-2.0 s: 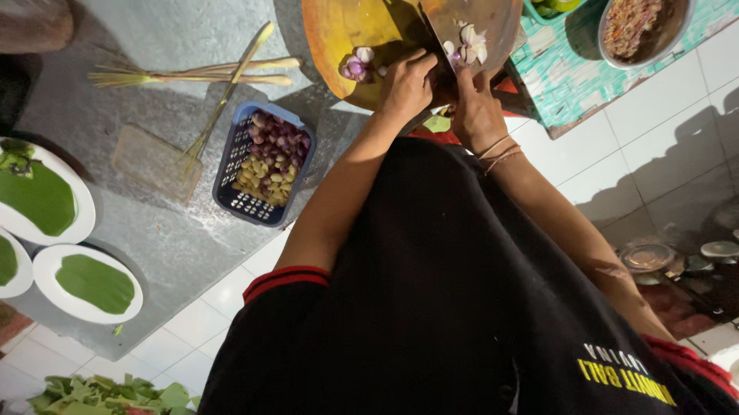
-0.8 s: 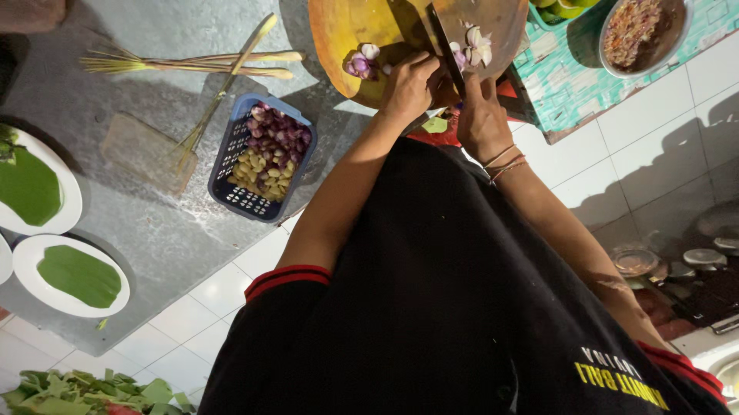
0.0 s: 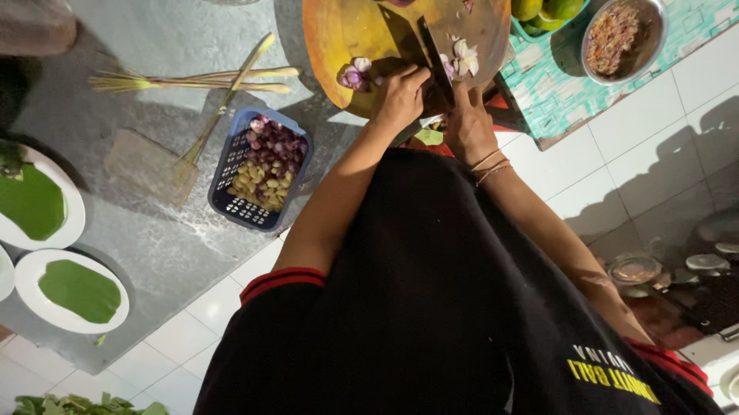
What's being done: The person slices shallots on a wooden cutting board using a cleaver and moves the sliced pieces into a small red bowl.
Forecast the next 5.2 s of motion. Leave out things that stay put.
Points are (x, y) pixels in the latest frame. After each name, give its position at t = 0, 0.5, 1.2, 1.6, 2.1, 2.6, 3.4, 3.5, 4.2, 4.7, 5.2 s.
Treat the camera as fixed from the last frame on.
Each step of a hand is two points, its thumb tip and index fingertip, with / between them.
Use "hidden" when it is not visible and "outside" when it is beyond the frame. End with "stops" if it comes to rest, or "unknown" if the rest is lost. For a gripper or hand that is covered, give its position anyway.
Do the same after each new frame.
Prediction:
steel cleaver with orange handle: (436, 62) (443, 63) (431, 68) (434, 68) (428, 68) (432, 67) (433, 68) (431, 68) (498, 62) (449, 89) outside
pile of shallot slices: (461, 60) (461, 60) (461, 60) (461, 60) (461, 60) (461, 60) (461, 60) (461, 60) (441, 64) (433, 67) outside
left hand: (418, 88)/(426, 81) (419, 87)/(428, 81) (408, 86)/(424, 77) (410, 89)/(422, 84) (411, 84)/(423, 79) (411, 90)/(422, 81) (410, 89)/(421, 82) (412, 87)/(422, 80) (420, 83)/(421, 69) (421, 74)/(421, 61) (389, 23)/outside
right hand: (451, 116)/(457, 77) (450, 115)/(460, 79) (447, 117)/(451, 86) (454, 116)/(453, 81) (453, 115)/(451, 85) (455, 116)/(453, 88) (459, 117)/(454, 88) (457, 116)/(454, 87) (504, 103)/(523, 63) (462, 122)/(464, 83) (452, 33)/outside

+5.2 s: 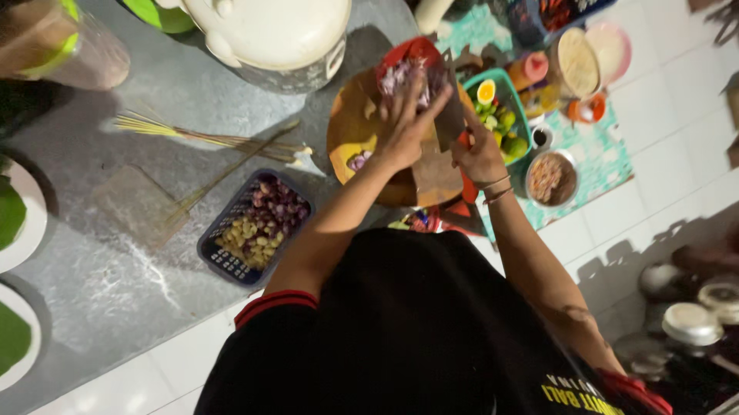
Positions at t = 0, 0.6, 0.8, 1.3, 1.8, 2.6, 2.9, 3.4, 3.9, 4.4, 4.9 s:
steel cleaver with orange handle: (451, 113) (442, 106) (449, 101) (472, 117) (463, 141) (455, 150) (462, 149) (465, 150) (436, 147) (421, 144) (417, 139)
small pale shallot piece: hidden hidden hidden hidden hidden (348, 143) (348, 142) (412, 154) stops
left hand: (409, 132)/(439, 89) (403, 115)/(434, 70) (416, 102)/(416, 59) (399, 82)/(391, 78) (389, 73)/(396, 54) (336, 140)/(336, 126) (347, 142)/(346, 134) (407, 154)/(413, 146) stops
right hand: (455, 147)/(462, 106) (449, 148)/(458, 108) (452, 146)/(467, 110) (462, 155)/(480, 122) (457, 175)/(476, 148) (452, 186)/(464, 157) (458, 184)/(471, 155) (460, 188)/(473, 157) (443, 193)/(449, 158) (427, 185)/(437, 168) (419, 183)/(431, 159)

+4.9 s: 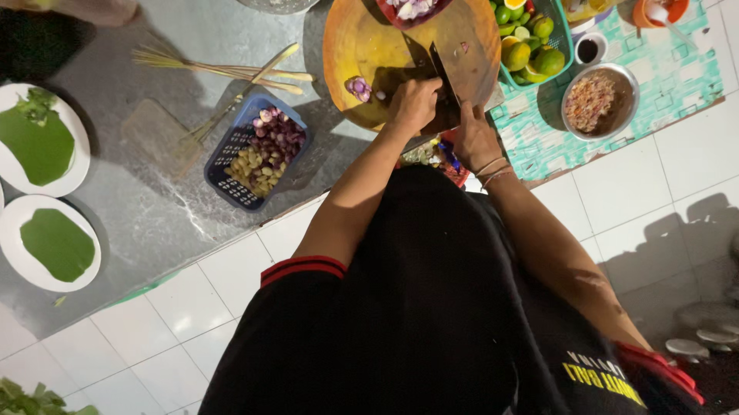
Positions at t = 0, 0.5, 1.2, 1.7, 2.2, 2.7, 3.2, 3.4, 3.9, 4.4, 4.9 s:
left hand: (433, 96)/(437, 90) (429, 96)/(437, 93) (429, 98)/(438, 91) (430, 98)/(438, 93) (425, 101)/(441, 90) (427, 102)/(440, 95) (429, 99)/(437, 95) (426, 100)/(438, 93) (427, 99)/(436, 94) (429, 99)/(435, 93) (387, 86)/(394, 71)

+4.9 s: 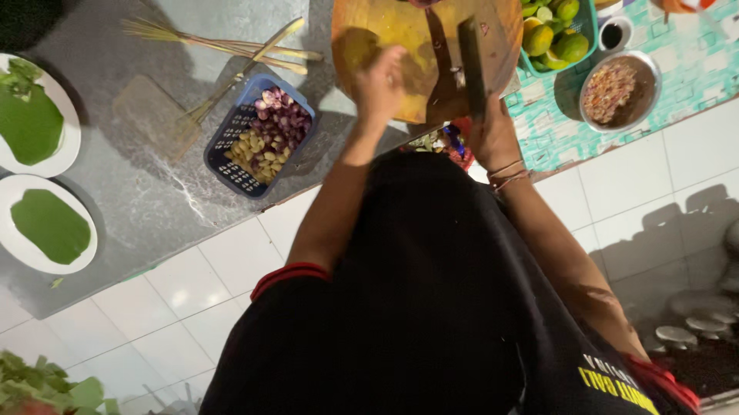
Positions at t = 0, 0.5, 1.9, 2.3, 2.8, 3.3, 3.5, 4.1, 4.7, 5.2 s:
steel cleaver with orange handle: (472, 70) (464, 70) (436, 81) (432, 78) (433, 79) (439, 80) (493, 76) (458, 94) outside outside
small pale shallot piece: (458, 77) (458, 77) (458, 77) (458, 77) (458, 77) (458, 77) (458, 77) (447, 82) outside hidden
small shallot piece: hidden (417, 84) (427, 83) (422, 82) (426, 80) (429, 77) (431, 77) (439, 86) hidden hidden
left hand: (395, 68)/(404, 52) (421, 83)/(420, 76) (418, 83)/(418, 85) (417, 85)/(418, 85) (417, 85)/(417, 85) (420, 83)/(419, 84) (424, 82)/(423, 66) (433, 79)/(436, 71) outside outside
right hand: (469, 113)/(478, 92) (471, 120)/(471, 92) (459, 126)/(456, 100) (455, 126)/(456, 101) (450, 128)/(456, 104) (461, 124)/(460, 101) (495, 117)/(496, 105) (465, 126)/(464, 116) (494, 14)/outside (513, 22)/outside

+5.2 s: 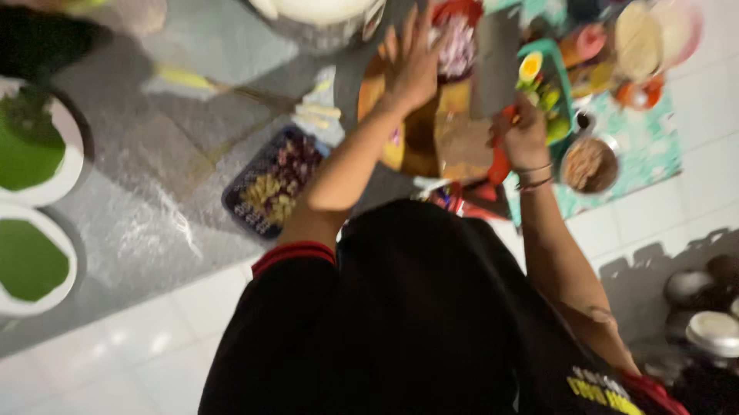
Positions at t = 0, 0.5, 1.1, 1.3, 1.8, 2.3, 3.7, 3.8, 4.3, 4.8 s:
steel cleaver with orange handle: (495, 65) (494, 139) (512, 143) (489, 142) (453, 141) (441, 139) stops
purple peeled shallot: (395, 137) (375, 136) (398, 125) (425, 138) (431, 145) hidden (445, 143) stops
left hand: (420, 65)/(447, 23) (379, 138)/(381, 125) (405, 127)/(402, 117) (431, 137)/(437, 131) (434, 148)/(435, 142) (427, 147)/(429, 141) (422, 148)/(429, 139) (421, 147)/(429, 137) (420, 148)/(432, 139) (419, 147)/(431, 143)
right hand: (496, 115)/(497, 96) (490, 179)/(491, 166) (501, 186)/(504, 171) (486, 190)/(489, 174) (460, 180)/(467, 157) (454, 183)/(457, 159) (445, 180)/(454, 155) stops

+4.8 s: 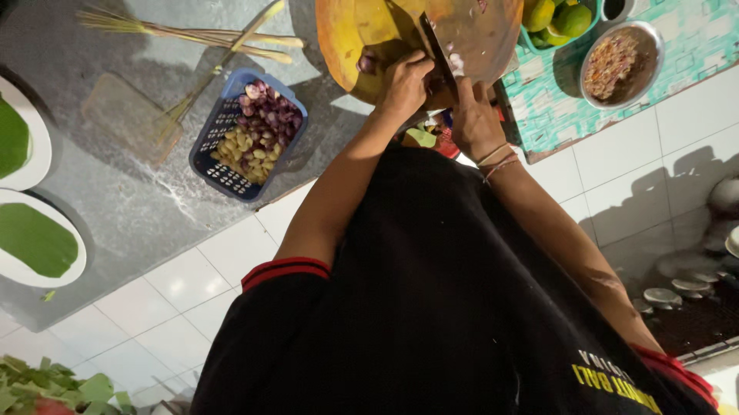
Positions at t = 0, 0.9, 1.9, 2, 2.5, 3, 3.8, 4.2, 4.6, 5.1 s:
steel cleaver with orange handle: (440, 58) (443, 55) (439, 59) (438, 58) (433, 54) (437, 66) (437, 63) (496, 62) (451, 77) outside
purple peeled shallot: (455, 63) (459, 61) (456, 63) (457, 63) (451, 60) (451, 64) (456, 66) (445, 63) (442, 60) outside
left hand: (422, 71)/(435, 64) (421, 71)/(434, 64) (413, 74)/(430, 64) (416, 75)/(433, 66) (417, 74)/(423, 68) (415, 78)/(422, 74) (422, 80)/(426, 74) (429, 74)/(428, 56) (429, 63)/(434, 53) outside
right hand: (459, 104)/(462, 73) (461, 107)/(463, 71) (460, 111)/(461, 74) (459, 110)/(461, 71) (455, 109)/(459, 72) (452, 112)/(458, 87) (455, 111)/(460, 81) (498, 110)/(520, 67) (460, 117)/(471, 74) (482, 13)/outside

